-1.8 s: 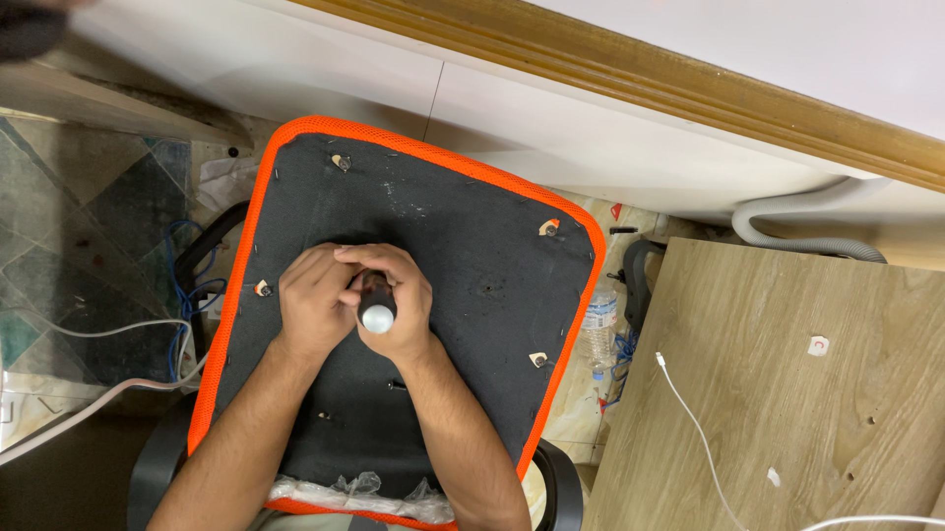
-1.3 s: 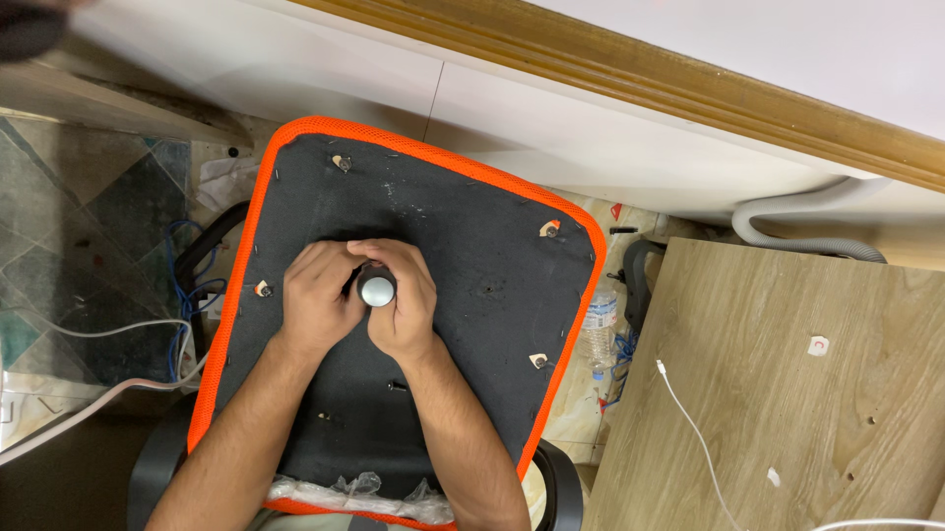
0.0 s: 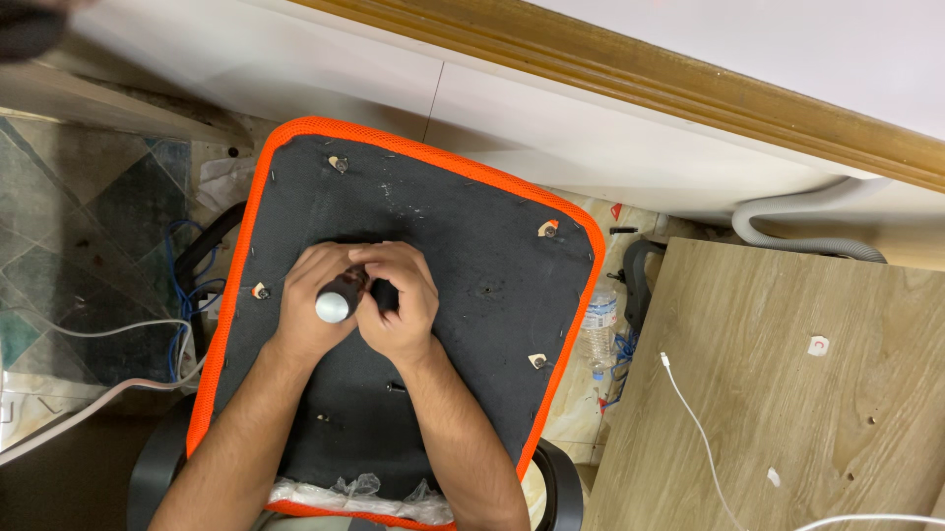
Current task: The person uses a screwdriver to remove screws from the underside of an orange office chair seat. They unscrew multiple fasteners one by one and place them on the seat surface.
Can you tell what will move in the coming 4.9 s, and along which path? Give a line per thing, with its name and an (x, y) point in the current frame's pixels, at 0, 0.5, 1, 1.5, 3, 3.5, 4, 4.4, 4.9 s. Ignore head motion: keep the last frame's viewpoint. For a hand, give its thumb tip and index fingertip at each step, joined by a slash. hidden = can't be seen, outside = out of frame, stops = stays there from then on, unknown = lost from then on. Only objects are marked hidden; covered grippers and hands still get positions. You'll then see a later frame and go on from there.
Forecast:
black and red screwdriver with silver cap: (344, 289) (348, 293) (350, 296) (353, 297) (359, 287) (349, 300) (363, 284) (352, 290) (342, 296)
right hand: (359, 273)/(369, 260) (353, 282)/(346, 253) (353, 284)/(362, 251) (348, 272)/(367, 264) (356, 270)/(346, 255) (350, 272)/(341, 259) (368, 271)/(384, 261) (360, 272)/(358, 262) (348, 279)/(349, 260)

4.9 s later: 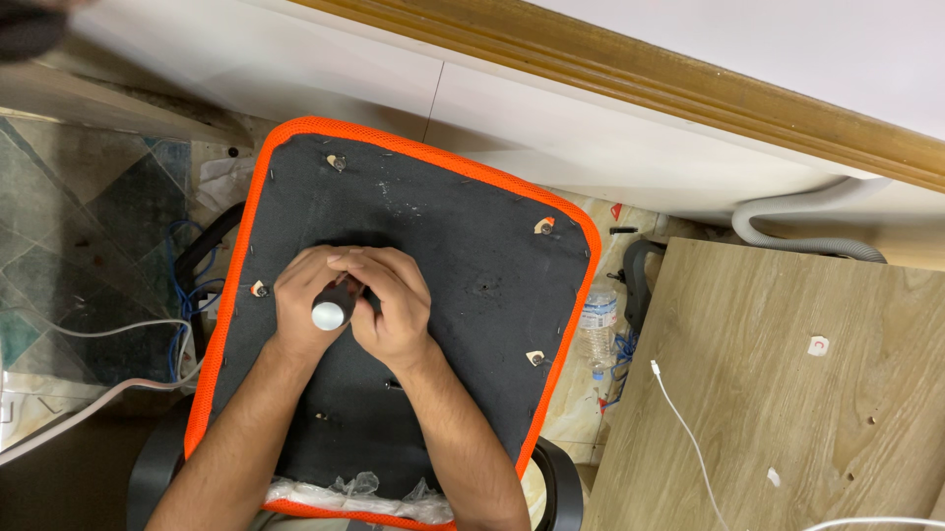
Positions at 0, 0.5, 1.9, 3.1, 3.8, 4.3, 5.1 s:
black and red screwdriver with silver cap: (341, 295) (357, 285) (355, 286) (343, 282) (338, 291) (306, 285) (317, 287)
right hand: (347, 278)/(348, 259) (362, 275)/(357, 251) (338, 266)/(356, 250) (364, 262)/(353, 254) (361, 269)/(348, 260) (339, 265)/(331, 250) (347, 260)/(338, 256)

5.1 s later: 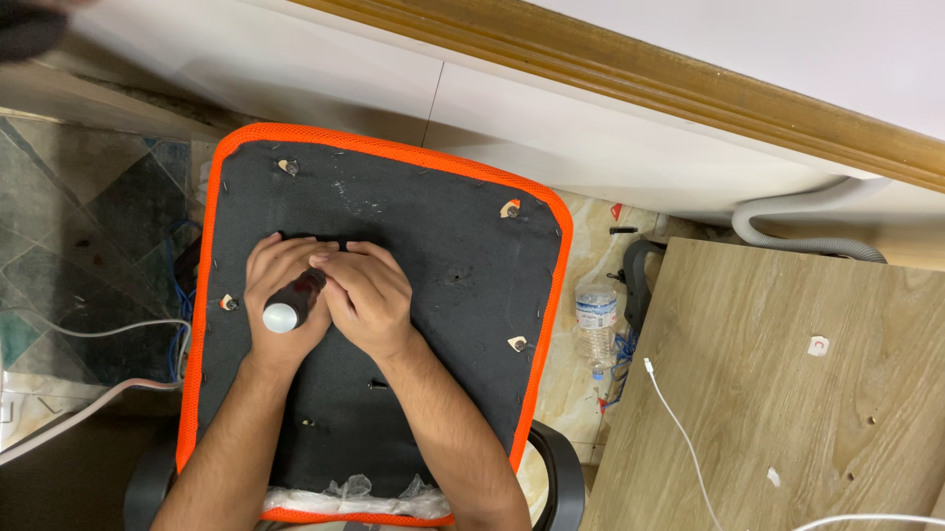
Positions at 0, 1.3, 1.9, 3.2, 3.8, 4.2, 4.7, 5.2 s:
black and red screwdriver with silver cap: (300, 292) (319, 295) (316, 304) (331, 295) (335, 304) (345, 296) (385, 294) (484, 284)
left hand: (333, 271)/(333, 255) (343, 272)/(345, 261) (342, 264)/(348, 250) (349, 262)/(344, 254) (355, 277)/(356, 251) (350, 265)/(347, 253) (351, 264)/(339, 235) (352, 261)/(336, 238)
right hand: (330, 265)/(320, 261) (345, 270)/(327, 260) (340, 270)/(324, 262) (347, 267)/(328, 258) (337, 264)/(335, 259) (328, 269)/(337, 264) (355, 264)/(364, 251) (445, 266)/(449, 253)

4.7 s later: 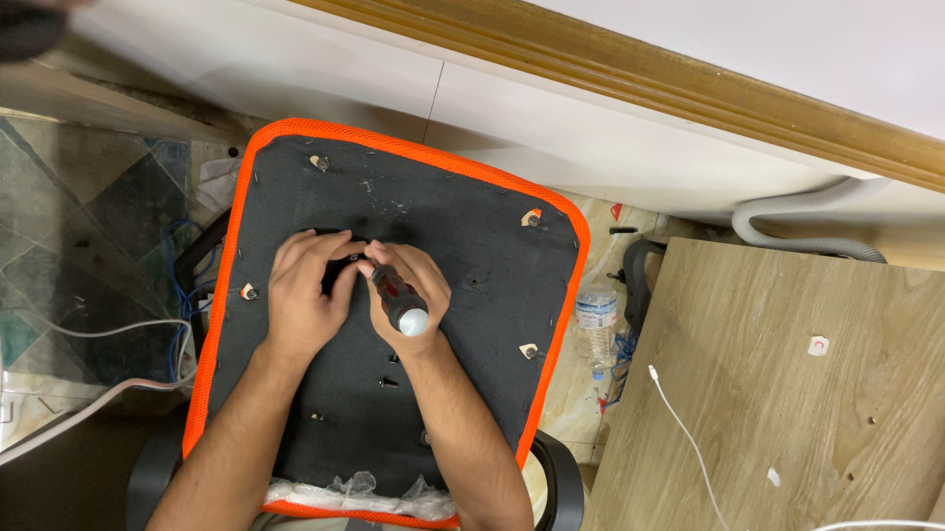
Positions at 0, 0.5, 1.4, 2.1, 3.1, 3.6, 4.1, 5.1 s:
black and red screwdriver with silver cap: (393, 291) (491, 281) (498, 298) (495, 271) (504, 267) stops
left hand: (359, 261)/(347, 231) (359, 257)/(344, 234) (361, 257)/(358, 247) (339, 262)/(344, 235) (327, 270)/(316, 229) (354, 255)/(332, 224) (352, 263)/(344, 233) (345, 257)/(343, 234)
right hand: (363, 260)/(372, 247) (452, 262)/(457, 250) (475, 281)/(481, 280) (469, 265)/(472, 268) stops

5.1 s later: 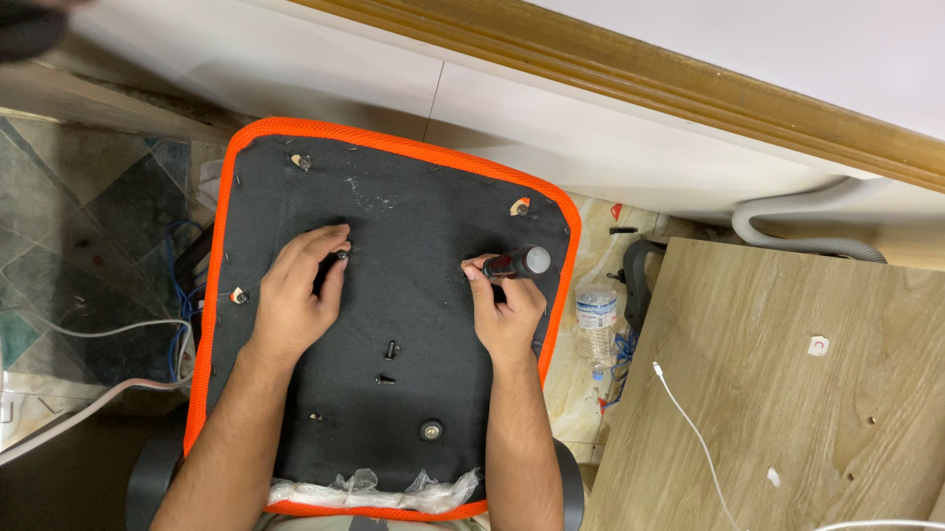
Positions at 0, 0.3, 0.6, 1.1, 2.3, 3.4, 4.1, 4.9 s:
black and red screwdriver with silver cap: (503, 265) (505, 265) (504, 266) (505, 266) (586, 251) (523, 320) (498, 324) (494, 308)
small black screw: (343, 255) (342, 253) (343, 254) (341, 257) (462, 305) (473, 273) hidden hidden
left hand: (343, 259)/(341, 236) (344, 255)/(340, 240) (346, 256)/(340, 241) (360, 259)/(337, 236) (474, 310)/(461, 302) (467, 284)/(473, 258) (467, 285)/(473, 278) (464, 281)/(469, 273)
right hand: (471, 265)/(473, 265) (471, 265)/(474, 265) (472, 266)/(474, 266) (472, 266)/(474, 266) (564, 278)/(543, 262) (482, 294)/(490, 283) (463, 289)/(478, 288) (458, 276)/(471, 274)

